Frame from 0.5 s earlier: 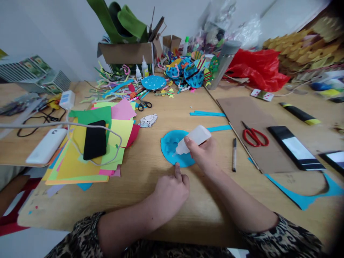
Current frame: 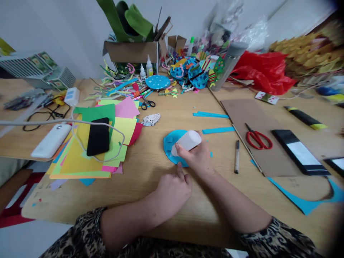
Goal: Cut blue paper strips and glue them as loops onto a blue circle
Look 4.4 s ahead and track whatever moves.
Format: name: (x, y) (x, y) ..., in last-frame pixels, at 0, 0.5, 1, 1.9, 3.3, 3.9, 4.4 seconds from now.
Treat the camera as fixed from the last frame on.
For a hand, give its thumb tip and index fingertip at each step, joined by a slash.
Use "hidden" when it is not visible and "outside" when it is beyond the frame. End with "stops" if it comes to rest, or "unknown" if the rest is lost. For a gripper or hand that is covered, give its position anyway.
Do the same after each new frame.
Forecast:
white glue bottle: (187, 143) (184, 144) (183, 145) (185, 144) (183, 145) (225, 146) (223, 151)
right hand: (175, 144)/(188, 143) (173, 147)/(185, 144) (172, 147)/(185, 146) (174, 146)/(184, 144) (173, 147)/(184, 145) (213, 142)/(220, 147) (207, 149)/(223, 149)

